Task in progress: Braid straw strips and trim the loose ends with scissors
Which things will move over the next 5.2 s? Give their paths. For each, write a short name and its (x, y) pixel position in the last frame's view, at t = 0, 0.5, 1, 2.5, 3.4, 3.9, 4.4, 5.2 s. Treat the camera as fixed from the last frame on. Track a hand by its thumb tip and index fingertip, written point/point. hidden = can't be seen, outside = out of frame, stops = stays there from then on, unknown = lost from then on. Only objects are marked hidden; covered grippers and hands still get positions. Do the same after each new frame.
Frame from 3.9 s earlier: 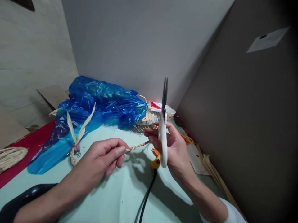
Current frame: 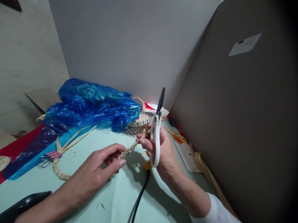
white-handled scissors: (157, 124) (154, 125) (155, 125) (136, 144) (137, 143) (154, 123) (157, 122) (135, 150)
braided straw strip: (120, 157) (121, 157) (114, 159) (109, 139) (109, 137) (118, 144) (116, 150) (97, 156)
pink binder clip: (53, 155) (46, 155) stops
left hand: (127, 156)/(127, 156) (122, 153)/(117, 168) (121, 157)/(123, 160) (110, 141)/(113, 144) (111, 140)/(114, 142) (115, 144)/(120, 150) (118, 148)/(123, 152) (108, 143)/(113, 145)
right hand: (138, 140)/(148, 128) (136, 141)/(144, 129) (137, 143)/(145, 128) (149, 154)/(139, 141) (147, 150)/(136, 141) (140, 133)/(144, 128) (140, 136)/(146, 126) (148, 158)/(137, 144)

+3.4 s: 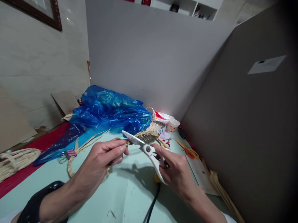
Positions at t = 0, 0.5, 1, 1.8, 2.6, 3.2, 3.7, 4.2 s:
white-handled scissors: (149, 152) (170, 135) (174, 134) (147, 159) (152, 158) (153, 150) (171, 135) (171, 136)
braided straw strip: (127, 144) (134, 152) (133, 157) (115, 160) (131, 154) (133, 153) (141, 163) (138, 160)
left hand: (129, 146)/(131, 149) (133, 151)/(135, 157) (134, 155)/(138, 160) (125, 149)/(129, 152) (130, 157)/(129, 164) (132, 153)/(130, 165) (141, 160)/(145, 176) (141, 163)/(141, 167)
right hand: (160, 161)/(150, 150) (156, 143)/(158, 138) (157, 147)/(162, 137) (160, 169)/(150, 153) (163, 165)/(154, 146) (155, 159)/(151, 151) (156, 147)/(157, 141) (150, 156)/(159, 142)

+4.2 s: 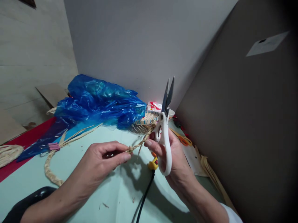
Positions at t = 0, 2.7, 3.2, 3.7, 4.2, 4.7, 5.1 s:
white-handled scissors: (164, 124) (153, 149) (160, 137) (163, 124) (180, 120) (186, 119) (183, 120)
braided straw strip: (130, 150) (120, 139) (133, 130) (143, 110) (157, 101) (157, 100) (159, 99)
pink binder clip: (54, 147) (54, 147) (54, 147) (41, 166) hidden hidden hidden
left hand: (133, 153)/(133, 156) (124, 142)/(124, 143) (139, 127)/(138, 127) (150, 108)/(149, 111) (155, 99)/(162, 95) (155, 100)/(163, 94) (160, 100)/(164, 101)
right hand: (142, 145)/(152, 131) (165, 161)/(155, 154) (175, 145)/(163, 138) (178, 137)/(168, 127) (204, 142)/(183, 120) (216, 143)/(192, 113) (209, 140)/(192, 130)

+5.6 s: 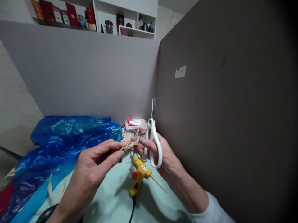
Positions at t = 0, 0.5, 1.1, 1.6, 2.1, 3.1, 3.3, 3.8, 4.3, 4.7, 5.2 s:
white-handled scissors: (152, 131) (168, 125) (165, 124) (169, 119) (167, 120) (159, 127) (150, 130) (133, 147) (132, 149) (135, 146) (143, 141)
braided straw strip: (128, 147) (136, 153) (129, 164) (135, 151) (135, 152) (117, 145) (107, 142) (94, 149) (94, 150) (99, 147) (107, 138)
left hand: (126, 149)/(129, 148) (132, 154)/(134, 156) (129, 147)/(125, 156) (131, 152)/(130, 156) (131, 150)/(128, 164) (117, 145)/(117, 146) (109, 143)/(110, 143) (100, 141)/(101, 142) (99, 142)/(100, 144) (103, 140)/(105, 141) (104, 143)/(106, 139)
right hand: (140, 139)/(143, 134) (150, 134)/(156, 128) (148, 137)/(155, 128) (149, 138)/(155, 127) (148, 138)/(155, 128) (145, 138)/(150, 130) (143, 146)/(145, 135) (148, 162)/(135, 145) (148, 163)/(135, 142) (148, 159)/(137, 153) (132, 158)/(137, 150)

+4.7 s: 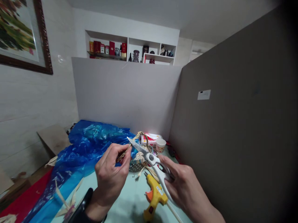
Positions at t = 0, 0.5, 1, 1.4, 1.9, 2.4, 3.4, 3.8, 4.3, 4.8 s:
white-handled scissors: (153, 160) (164, 156) (169, 151) (163, 164) (160, 174) (161, 175) (158, 169) (159, 170) (160, 170) (164, 154)
braided straw strip: (124, 154) (133, 147) (139, 153) (116, 173) (118, 176) (118, 177) (121, 173) (121, 174) (121, 173) (121, 161)
left hand: (128, 148)/(129, 150) (130, 151)/(134, 147) (136, 151)/(136, 141) (131, 155)/(128, 140) (135, 162)/(130, 142) (134, 164)/(131, 148) (136, 158)/(131, 147) (136, 160)/(131, 149) (135, 159)/(130, 149) (135, 158)/(132, 148)
right hand: (166, 178)/(155, 168) (154, 171)/(157, 164) (163, 167)/(160, 152) (182, 182)/(161, 158) (185, 192)/(160, 170) (186, 191)/(158, 170) (177, 180)/(155, 165) (172, 178)/(157, 168) (178, 181)/(155, 163) (160, 169)/(157, 159)

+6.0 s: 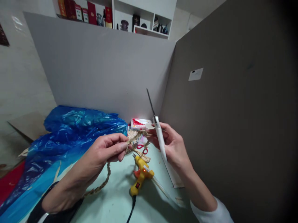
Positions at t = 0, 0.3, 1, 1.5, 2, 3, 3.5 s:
white-handled scissors: (158, 127) (149, 135) (151, 135) (148, 137) (147, 139) (175, 123) (179, 119)
braided straw strip: (128, 143) (114, 128) (117, 130) (115, 129) (119, 131) (135, 147) (138, 149)
left hand: (131, 141)/(128, 148) (118, 128)/(116, 133) (118, 129)/(118, 133) (118, 129)/(119, 131) (122, 133)/(126, 133) (138, 151)/(137, 156) (134, 151)/(138, 154)
right hand: (148, 139)/(152, 127) (152, 146)/(149, 131) (162, 143)/(153, 127) (159, 145)/(150, 128) (159, 145)/(150, 129) (160, 128)/(163, 125) (161, 129)/(171, 125)

